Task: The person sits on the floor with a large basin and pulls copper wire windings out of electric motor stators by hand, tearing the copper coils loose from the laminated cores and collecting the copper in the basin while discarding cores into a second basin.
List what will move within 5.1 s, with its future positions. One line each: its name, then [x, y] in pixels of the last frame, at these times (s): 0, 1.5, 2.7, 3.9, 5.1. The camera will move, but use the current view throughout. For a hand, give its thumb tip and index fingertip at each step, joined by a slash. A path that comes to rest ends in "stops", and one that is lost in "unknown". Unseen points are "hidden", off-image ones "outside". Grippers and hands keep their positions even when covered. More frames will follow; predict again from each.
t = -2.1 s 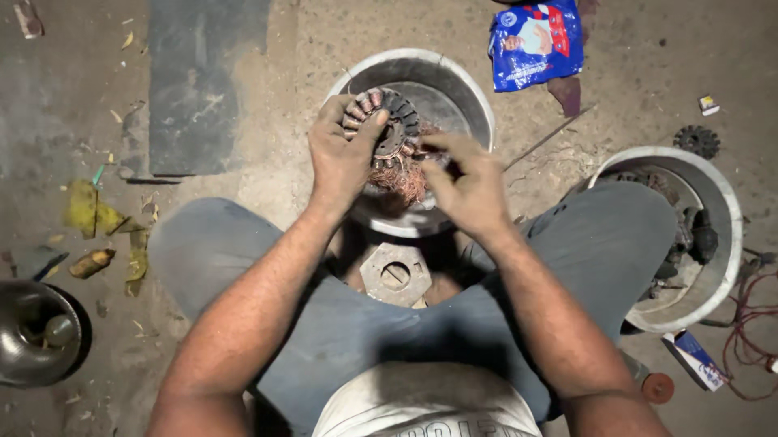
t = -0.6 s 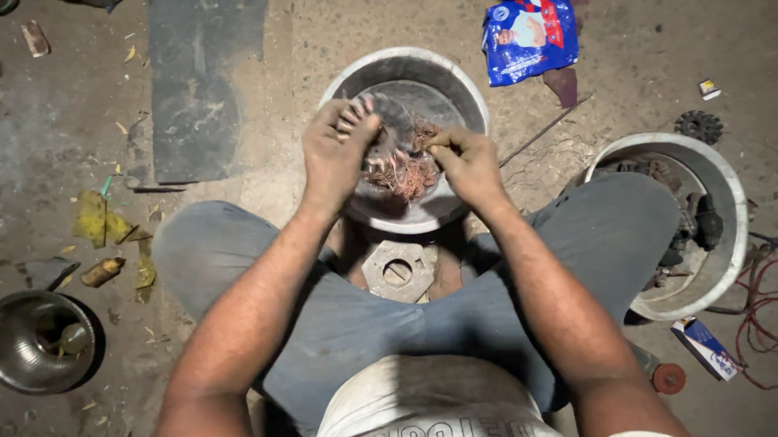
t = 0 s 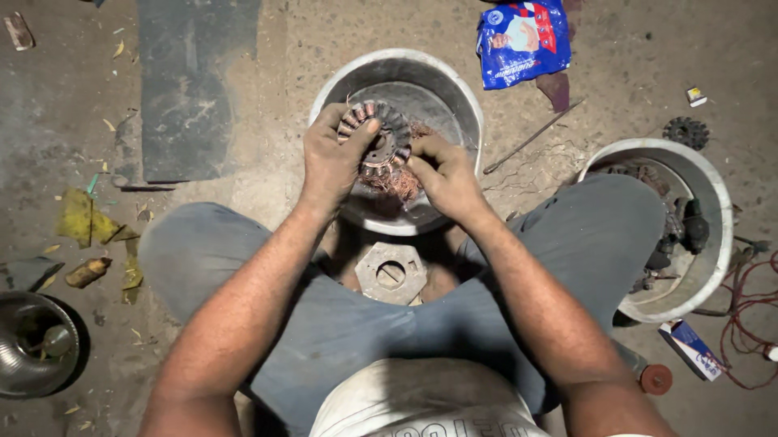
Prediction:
copper wire strand: [408, 158] [423, 152] [415, 165] [410, 144] [440, 147]
left hand: [376, 124]/[369, 118] [370, 112]/[361, 113] [374, 119]/[365, 118] [376, 121]/[364, 115] [367, 113]/[356, 108]
right hand: [413, 162]/[412, 156] [434, 155]/[435, 156] [427, 168]/[425, 162] [425, 158]/[426, 129] [455, 147]/[458, 154]

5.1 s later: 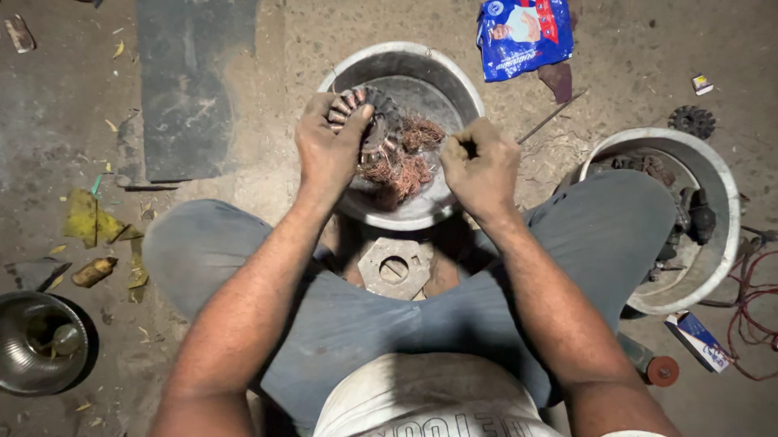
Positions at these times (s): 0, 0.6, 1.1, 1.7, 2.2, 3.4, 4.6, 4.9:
motor stator with copper windings: [366, 123] [373, 127] [376, 129] [377, 130] [387, 139] [382, 138] [382, 137] [371, 133]
copper wire strand: [440, 141] [410, 145] [428, 150] [413, 141] [424, 150] [420, 146] [416, 147] [418, 155]
left hand: [366, 108]/[355, 103] [371, 114]/[363, 108] [378, 116]/[366, 111] [375, 117]/[368, 111] [386, 123]/[377, 115] [383, 123]/[378, 119] [382, 123]/[374, 121] [370, 120]/[364, 115]
right hand: [456, 140]/[458, 148] [419, 153]/[416, 142] [444, 155]/[441, 151] [423, 158]/[423, 142] [435, 153]/[439, 150] [427, 150]/[432, 147] [422, 153]/[422, 143] [428, 160]/[433, 160]

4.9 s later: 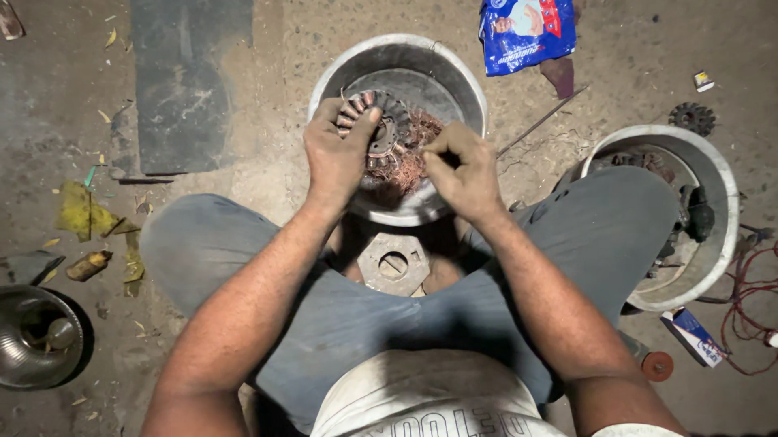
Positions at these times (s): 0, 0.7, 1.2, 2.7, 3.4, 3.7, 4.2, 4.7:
motor stator with copper windings: [373, 127] [383, 130] [377, 130] [373, 125] [357, 110] [367, 117] [370, 117] [403, 143]
copper wire strand: [421, 151] [441, 124] [421, 146] [439, 142] [421, 140] [409, 149] [399, 164] [416, 194]
left hand: [373, 114]/[366, 109] [385, 113]/[374, 107] [378, 112]/[367, 110] [374, 112]/[359, 111] [352, 98]/[343, 93] [365, 103]/[355, 95] [373, 110]/[360, 97] [407, 140]/[395, 115]
right hand: [431, 155]/[436, 156] [450, 130]/[451, 117] [433, 155]/[435, 150] [451, 148]/[452, 149] [433, 150]/[429, 136] [416, 157]/[419, 142] [406, 173]/[414, 158] [422, 154]/[428, 111]

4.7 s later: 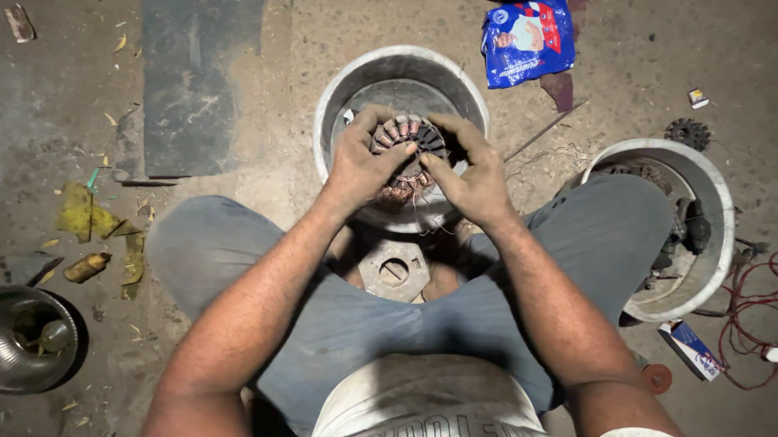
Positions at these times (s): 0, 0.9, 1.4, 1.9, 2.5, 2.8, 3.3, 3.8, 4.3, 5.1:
motor stator with copper windings: [408, 149] [412, 146] [418, 148] [417, 136] [421, 147] [418, 153] [417, 144] [420, 149] [429, 157] [428, 144]
copper wire strand: [419, 200] [411, 165] [421, 161] [426, 99] [446, 129] [435, 125] [449, 136] [454, 135] [464, 129] [450, 152]
left hand: [412, 147]/[400, 122] [387, 124]/[396, 114] [388, 112]/[435, 143] [419, 135]/[413, 120] [425, 146]/[418, 134] [425, 150]/[420, 132] [421, 140]/[416, 123] [423, 148]/[417, 130] [432, 167]/[438, 138] [428, 171]/[442, 150]
right hand: [427, 160]/[433, 119] [438, 166]/[438, 140] [443, 157]/[444, 130] [458, 142]/[458, 117] [454, 136]/[455, 132] [444, 150]/[442, 127] [457, 150]/[457, 125] [463, 141]/[468, 141] [471, 130]/[466, 129] [452, 159]/[458, 136]

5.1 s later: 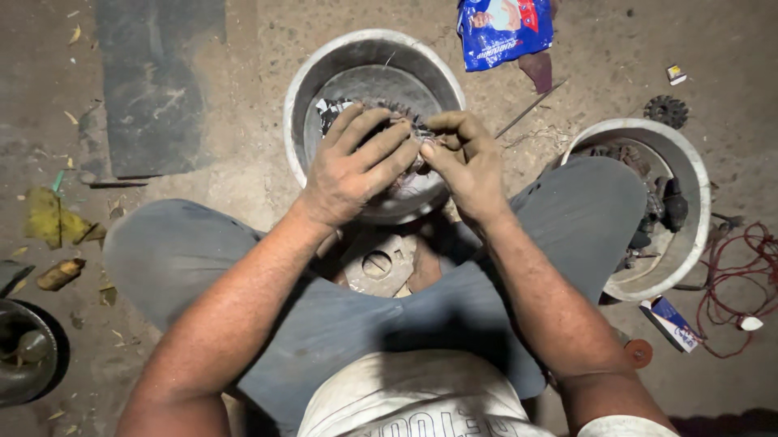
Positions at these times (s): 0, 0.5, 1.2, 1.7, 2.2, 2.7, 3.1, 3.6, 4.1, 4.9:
motor stator with copper windings: [399, 136] [400, 133] [417, 154] [411, 140] [380, 122] [368, 116] [374, 121] [400, 153] [412, 133] [351, 110]
copper wire strand: [423, 143] [433, 146] [442, 135] [440, 158] [451, 116] [405, 151] [404, 159] [420, 137] [452, 116] [419, 122]
left hand: [400, 165]/[412, 143] [403, 145]/[405, 115] [414, 158]/[422, 135] [407, 148]/[414, 122] [391, 125]/[383, 107] [323, 91]/[366, 89] [343, 94]/[376, 103] [383, 125]/[407, 141] [378, 125]/[382, 96] [352, 82]/[351, 100]
right hand: [426, 150]/[430, 126] [435, 158]/[439, 132] [445, 132]/[450, 139] [444, 157]/[455, 170] [456, 116]/[455, 97] [418, 158]/[419, 144] [411, 185]/[415, 153] [425, 135]/[435, 136] [459, 107]/[465, 124] [427, 121]/[429, 130]

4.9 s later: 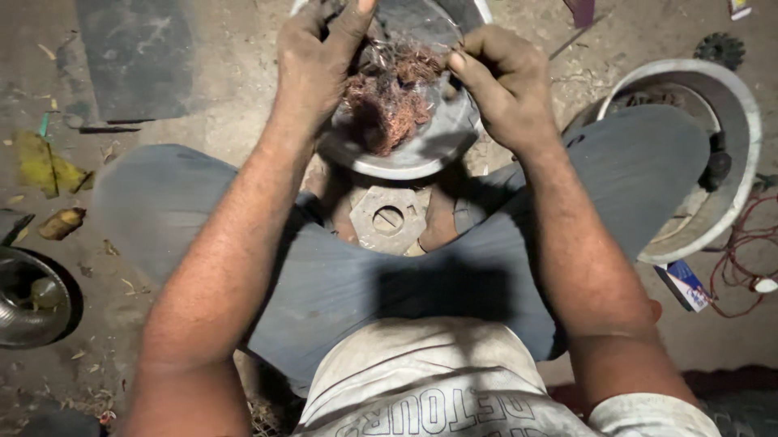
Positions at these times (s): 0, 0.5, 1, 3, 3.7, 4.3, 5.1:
motor stator with copper windings: [365, 42] [384, 60] [409, 56] [382, 86] [226, 80] [333, 51] [357, 81]
copper wire strand: [445, 58] [448, 62] [478, 28] hidden hidden hidden hidden
hand tool with blue and orange handle: hidden hidden hidden hidden [506, 219] [521, 232] [557, 264]
left hand: [366, 3]/[364, 29] [355, 9]/[393, 32] [370, 24]/[390, 40] [355, 78]/[379, 46] [201, 66]/[232, 67] [325, 55]/[312, 44] [293, 14]/[338, 50]
right hand: [456, 57]/[456, 69] [462, 67]/[447, 86] [525, 26]/[504, 48] unknown

